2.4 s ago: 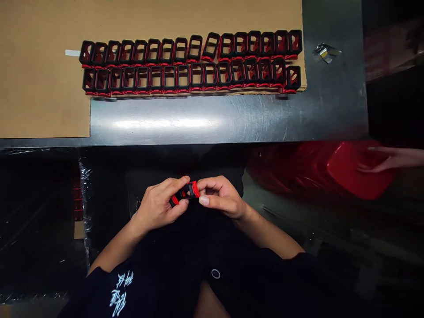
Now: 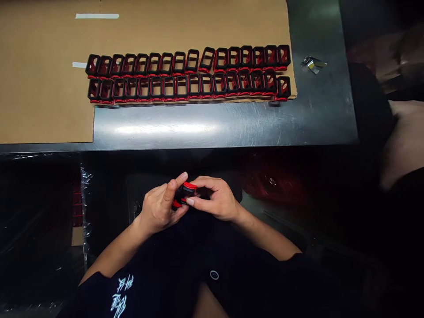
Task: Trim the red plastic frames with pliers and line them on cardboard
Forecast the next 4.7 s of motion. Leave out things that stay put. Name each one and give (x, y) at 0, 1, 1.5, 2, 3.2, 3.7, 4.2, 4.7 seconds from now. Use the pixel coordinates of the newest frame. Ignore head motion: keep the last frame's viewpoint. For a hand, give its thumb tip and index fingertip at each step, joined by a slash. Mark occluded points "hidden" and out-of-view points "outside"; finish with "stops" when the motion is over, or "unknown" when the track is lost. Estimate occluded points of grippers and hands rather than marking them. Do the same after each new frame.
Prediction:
red and black plastic frame: (188, 192) (189, 185) (179, 192) (188, 197) (196, 201) (195, 195) (190, 194) (180, 187)
red and black plastic frame: (176, 202) (175, 198) (167, 202) (176, 206) (178, 209) (182, 201) (178, 199) (168, 197)
left hand: (186, 200)/(175, 182) (193, 206)/(186, 172) (187, 209)/(174, 173) (193, 208)/(184, 181) (197, 212)/(190, 184) (190, 200)/(194, 174) (186, 196)/(196, 179) (191, 204)/(172, 172)
right hand: (187, 201)/(184, 189) (185, 196)/(188, 192) (193, 195)/(188, 185) (190, 195)/(188, 191) (193, 201)/(195, 203) (194, 193)/(193, 191) (195, 193)/(191, 188) (190, 186)/(181, 176)

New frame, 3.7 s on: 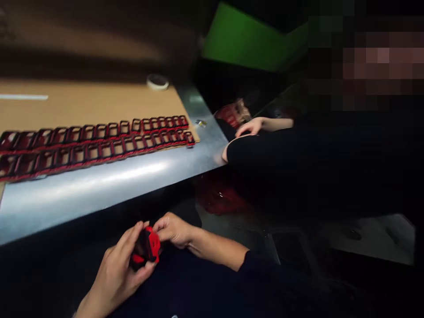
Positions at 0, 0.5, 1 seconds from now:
red and black plastic frame: (150, 244) (146, 245) (131, 243)
red and black plastic frame: (137, 258) (134, 257) (119, 261)
left hand: (148, 252)/(144, 221) (143, 249)/(148, 225) (147, 256)/(118, 230)
right hand: (148, 242)/(150, 239) (149, 242)/(147, 237) (140, 237)/(131, 229)

